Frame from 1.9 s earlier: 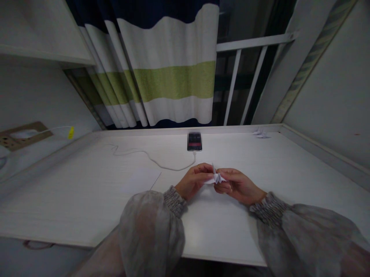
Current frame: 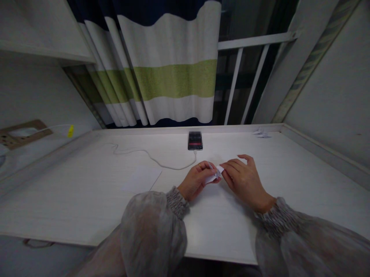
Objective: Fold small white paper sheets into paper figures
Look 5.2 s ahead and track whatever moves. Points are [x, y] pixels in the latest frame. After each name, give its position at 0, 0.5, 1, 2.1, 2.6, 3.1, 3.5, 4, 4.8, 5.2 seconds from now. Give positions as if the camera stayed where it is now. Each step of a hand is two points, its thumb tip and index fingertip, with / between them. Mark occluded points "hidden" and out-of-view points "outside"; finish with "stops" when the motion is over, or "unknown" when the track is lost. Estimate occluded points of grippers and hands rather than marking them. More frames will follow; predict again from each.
white paper crane: [217, 174] [218, 172] [217, 172] [212, 169] [216, 166] [219, 166] [219, 167] [220, 167] [225, 167] [258, 155]
left hand: [218, 171]/[214, 170] [218, 171]/[214, 170] [218, 171]/[214, 170] [214, 167]/[209, 161] [215, 169]/[211, 165] [220, 174]/[214, 175] [216, 169]/[214, 174] [217, 170]/[214, 176] [218, 173]/[215, 173] [218, 173]/[216, 174]
right hand: [223, 169]/[219, 169] [224, 168]/[219, 168] [225, 166]/[220, 167] [226, 165]/[225, 161] [221, 169]/[223, 172] [223, 167]/[226, 171] [223, 168]/[225, 173] [224, 166]/[227, 173] [225, 165]/[226, 170] [259, 155]/[258, 160]

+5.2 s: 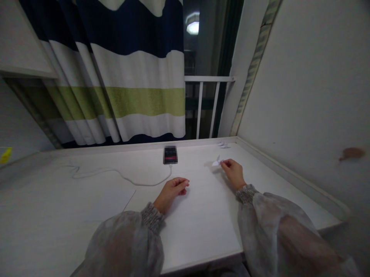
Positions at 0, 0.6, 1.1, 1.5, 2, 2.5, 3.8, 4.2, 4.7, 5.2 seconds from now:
white paper crane: [217, 162] [229, 150] stops
small white paper sheet: [110, 205] [110, 205] [110, 205] [110, 205] [110, 205] [110, 205] [110, 205] [125, 202] [123, 200] [122, 200]
left hand: [190, 182]/[189, 183] [192, 183]/[192, 186] [192, 182]/[191, 185] [192, 181]/[191, 186] [192, 181]/[191, 186] [191, 181]/[191, 186] [129, 204]/[121, 192] [122, 207]/[121, 206] [118, 202]/[119, 206] [119, 202]/[119, 205]
right hand: [221, 162]/[221, 166] [231, 150]/[233, 150] [231, 149]/[231, 151] [231, 149]/[231, 150] [231, 149]/[231, 150] [230, 149]/[232, 149] [177, 195]/[172, 196] [180, 199]/[176, 202] [178, 204]/[175, 207] [177, 205]/[174, 208]

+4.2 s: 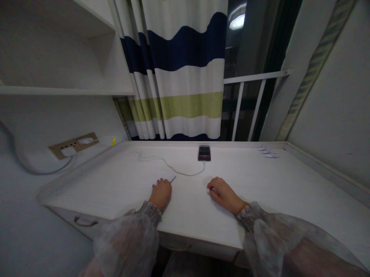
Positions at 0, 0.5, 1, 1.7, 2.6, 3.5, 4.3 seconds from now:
small white paper sheet: [170, 182] [168, 181] [168, 180] [165, 163] [220, 172] [220, 178] [224, 177]
left hand: [168, 184]/[167, 184] [166, 181]/[165, 184] [166, 181]/[165, 183] [163, 164]/[163, 167] [215, 172]/[215, 169] [217, 175]/[211, 166] [220, 174]/[217, 176]
right hand: [211, 190]/[208, 192] [210, 194]/[207, 196] [209, 195]/[206, 196] [208, 187]/[205, 187] [224, 173]/[219, 170] [229, 172]/[221, 167] [223, 173]/[222, 175]

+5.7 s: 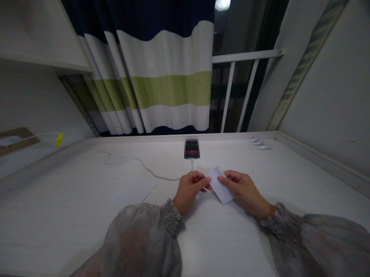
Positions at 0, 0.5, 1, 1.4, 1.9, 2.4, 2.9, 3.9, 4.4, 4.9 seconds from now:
small white paper sheet: [220, 185] [223, 192] [224, 193] [225, 194] [222, 190] [222, 198] [217, 196] [214, 189] [204, 178] [211, 184]
left hand: [212, 178]/[207, 181] [214, 182]/[208, 187] [215, 182]/[207, 187] [217, 185]/[210, 186] [213, 179]/[208, 184] [215, 182]/[212, 181] [212, 179]/[207, 183] [204, 174]/[202, 177] [194, 168]/[192, 171] [203, 172]/[200, 175]
right hand: [218, 178]/[215, 180] [220, 174]/[217, 178] [220, 173]/[218, 178] [220, 173]/[218, 179] [217, 175]/[213, 181] [214, 182]/[213, 188] [212, 184]/[212, 192] [215, 181]/[218, 188] [222, 172]/[225, 179] [217, 176]/[218, 183]

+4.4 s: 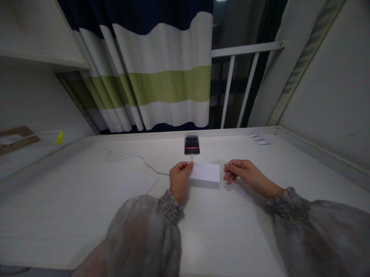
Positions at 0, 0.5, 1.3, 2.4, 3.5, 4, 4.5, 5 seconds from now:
small white paper sheet: [205, 172] [211, 177] [214, 189] [215, 196] [215, 175] [211, 182] [214, 177] [215, 175]
left hand: [195, 162]/[192, 166] [204, 166]/[201, 169] [214, 179]/[213, 181] [217, 184]/[215, 187] [211, 174]/[208, 173] [210, 174]/[209, 177] [207, 170]/[211, 175] [211, 176]/[209, 172]
right hand: [223, 165]/[226, 173] [218, 169]/[219, 176] [216, 176]/[217, 180] [218, 181]/[217, 184] [216, 172]/[213, 174] [215, 180]/[206, 175] [220, 177]/[207, 172] [222, 181]/[208, 168]

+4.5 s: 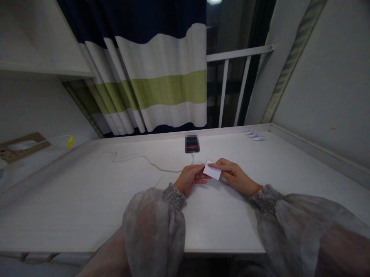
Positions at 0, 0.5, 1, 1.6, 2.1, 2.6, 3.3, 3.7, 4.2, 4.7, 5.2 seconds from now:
small white paper sheet: [212, 171] [213, 169] [216, 174] [216, 174] [217, 173] [217, 175] [218, 177] [215, 171] [215, 170] [213, 180] [206, 175]
left hand: [206, 165]/[209, 170] [210, 170]/[207, 167] [214, 174]/[210, 171] [214, 173]/[211, 171] [215, 173]/[210, 174] [216, 173]/[212, 175] [215, 173]/[211, 175] [210, 169]/[207, 172] [211, 169]/[208, 172] [212, 169]/[210, 172] [204, 165]/[201, 168]
right hand: [218, 171]/[206, 167] [219, 174]/[206, 163] [215, 167]/[215, 171] [215, 167]/[215, 170] [215, 168]/[216, 171] [214, 169]/[216, 173] [216, 165]/[216, 172] [217, 164]/[215, 168] [217, 164]/[217, 169] [212, 171]/[214, 177] [217, 169]/[220, 174]

